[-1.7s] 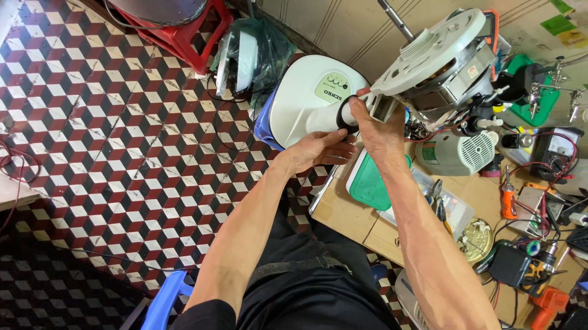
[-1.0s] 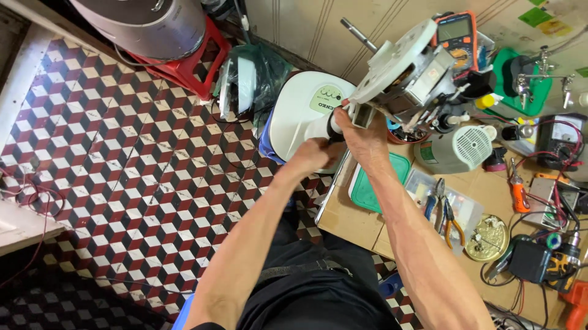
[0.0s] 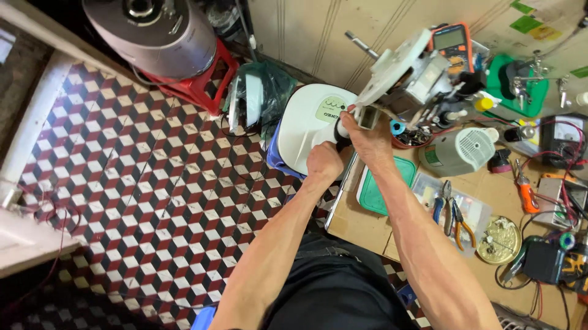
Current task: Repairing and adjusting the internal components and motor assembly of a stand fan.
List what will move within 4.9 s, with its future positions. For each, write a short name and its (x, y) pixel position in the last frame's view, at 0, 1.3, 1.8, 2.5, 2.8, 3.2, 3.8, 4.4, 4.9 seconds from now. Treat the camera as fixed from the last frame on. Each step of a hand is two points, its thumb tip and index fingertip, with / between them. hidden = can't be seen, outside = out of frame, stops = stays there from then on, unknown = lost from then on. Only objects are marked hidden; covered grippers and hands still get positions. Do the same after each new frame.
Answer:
white stand fan with exposed motor: (372, 103) (336, 125) (344, 116) (356, 108) (357, 107) (357, 109) (363, 107) (355, 103) (357, 101)
orange-handled screwdriver: (525, 190) (549, 195) outside (425, 186) (421, 183) (422, 185) (417, 181) (428, 178) (421, 179)
left hand: (338, 151)/(333, 155) (375, 154)/(352, 137) (367, 154)/(354, 133) (371, 143)/(363, 115) (372, 143)/(362, 118) (375, 144)/(362, 118) (384, 141)/(370, 120) (366, 145)/(356, 117) (366, 146)/(355, 114)
right hand: (341, 115)/(347, 112) (534, 208)/(542, 205) outside (393, 190)/(392, 171) (391, 188)/(391, 169) (389, 183)/(394, 175) (385, 179)/(387, 182) (393, 180)/(400, 177) (392, 177)/(387, 181)

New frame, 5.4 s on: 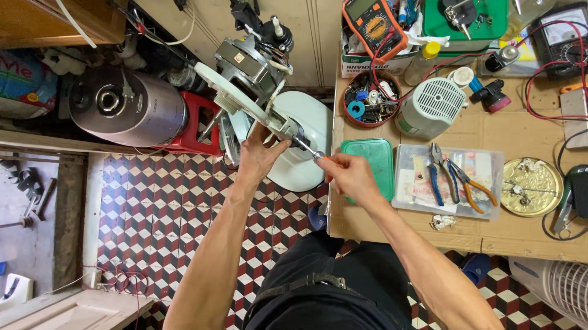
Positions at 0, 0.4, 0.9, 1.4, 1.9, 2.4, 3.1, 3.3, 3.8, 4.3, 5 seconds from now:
white stand fan with exposed motor: (270, 105) (267, 106) (265, 105) (265, 105) (266, 105) (275, 121) stops
orange-handled screwdriver: (319, 158) (323, 158) (322, 157) (321, 158) (321, 159) (321, 160) (327, 164) (327, 168) (328, 170) (330, 173) (334, 169)
left hand: (289, 143)/(274, 117) (288, 143)/(273, 117) (288, 142)/(274, 118) (289, 142)/(272, 119) (289, 142)/(273, 121) (308, 149)/(312, 154) (305, 144)/(318, 143) (304, 145)/(318, 142) (308, 145)/(319, 143) (309, 147)/(316, 146) (309, 152)/(317, 149)
right hand: (322, 160)/(326, 168) (320, 165)/(327, 155) (321, 166)/(328, 156) (318, 167)/(326, 157) (322, 160)/(318, 173) (323, 166)/(326, 167) (330, 175)/(334, 170) (337, 175)/(331, 183) (343, 173)/(338, 185) (345, 173)/(341, 189) (338, 180)/(348, 176)

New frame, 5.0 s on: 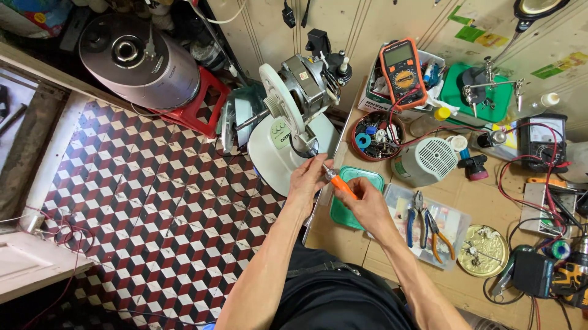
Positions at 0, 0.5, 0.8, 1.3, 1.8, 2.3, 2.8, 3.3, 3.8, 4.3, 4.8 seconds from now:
orange-handled screwdriver: (336, 181) (334, 181) (333, 184) (346, 188) (375, 196) (383, 205) (385, 205) (405, 218) (467, 263) (564, 322) (552, 314)
small metal screw: hidden hidden hidden (329, 164) (355, 161) (374, 159) (376, 163) (388, 185) (453, 224) hidden hidden
left hand: (319, 157)/(325, 156) (314, 159)/(315, 157) (311, 156)/(309, 156) (323, 162)/(325, 160) (347, 161)/(353, 162) (366, 166)/(371, 160) (371, 166)/(372, 160) (387, 180)/(388, 181) (454, 217)/(447, 217) (502, 245)/(498, 245) (504, 252)/(500, 247)
right hand: (338, 191)/(347, 191) (335, 193)/(345, 182) (332, 196)/(343, 182) (344, 203)/(357, 188) (371, 212)/(385, 197) (387, 210)/(372, 214) (389, 208)/(372, 207) (401, 226)/(414, 205) (465, 272)/(474, 253) (561, 323)/(554, 313) (553, 316)/(543, 306)

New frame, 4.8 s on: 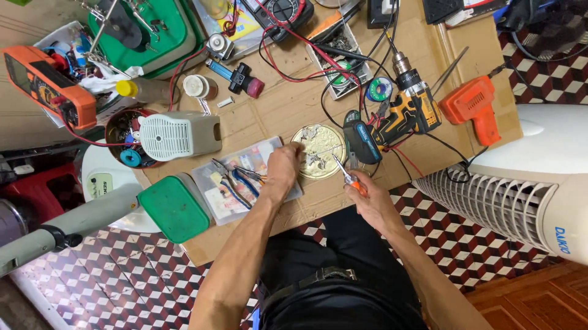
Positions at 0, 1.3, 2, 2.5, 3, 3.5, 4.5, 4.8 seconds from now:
orange-handled screwdriver: (352, 182) (309, 146) (349, 152) (336, 153) (313, 187) (322, 192) (312, 163) (258, 213)
small metal screw: hidden hidden hidden (291, 154) (259, 192) (264, 200) (222, 220) (185, 237)
left hand: (300, 150)/(300, 145) (279, 154)/(275, 149) (289, 143)/(289, 140) (280, 163)/(284, 151) (248, 206)/(251, 183) (254, 215)/(258, 190) (215, 237)/(220, 210) (177, 254)/(184, 223)
right hand: (345, 188)/(348, 175) (309, 150)/(316, 151) (325, 154)/(327, 148) (310, 157)/(308, 149) (279, 195)/(278, 181) (290, 202)/(288, 184) (301, 176)/(303, 170) (253, 229)/(251, 211)

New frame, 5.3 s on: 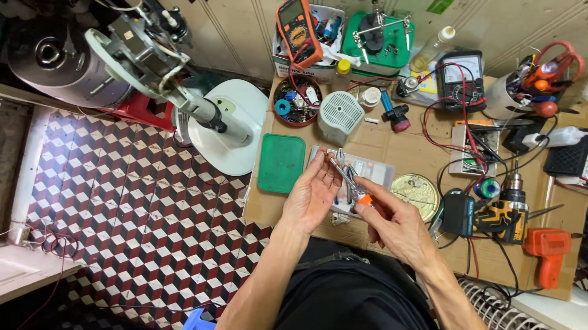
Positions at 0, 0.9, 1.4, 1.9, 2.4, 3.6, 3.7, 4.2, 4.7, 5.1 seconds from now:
orange-handled screwdriver: (360, 195) (251, 163) (218, 151) (218, 144) (212, 130) (212, 126) (216, 127) (218, 128) (213, 126) (212, 126)
small metal screw: (330, 157) (234, 140) (203, 123) (206, 122) (208, 115) (206, 108) (206, 108) hidden hidden hidden
left hand: (319, 158)/(324, 150) (225, 137)/(233, 139) (195, 122)/(205, 123) (198, 118)/(208, 122) (199, 113)/(210, 112) (197, 108)/(206, 107) (197, 107)/(207, 108) (208, 108)/(217, 113) stops
right hand: (360, 209)/(356, 182) (251, 172)/(245, 147) (214, 152)/(216, 139) (213, 149)/(216, 131) (206, 134)/(213, 118) (210, 131)/(214, 115) (211, 132)/(217, 121) (214, 135)/(228, 126) (209, 135)/(225, 129) (208, 136)/(222, 126)

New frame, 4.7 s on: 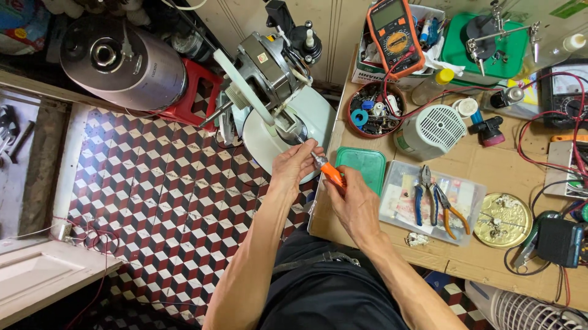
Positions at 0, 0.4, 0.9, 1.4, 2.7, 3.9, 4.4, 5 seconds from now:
left hand: (309, 142)/(315, 144) (309, 143)/(316, 145) (300, 133)/(285, 112) (304, 135)/(293, 115) (301, 139)/(283, 117) stops
right hand: (325, 180)/(337, 171) (323, 181)/(336, 169) (332, 176)/(330, 177) (336, 169)/(331, 180) (327, 173)/(340, 168) (327, 173)/(340, 166) (322, 171)/(339, 162) (329, 163)/(326, 175)

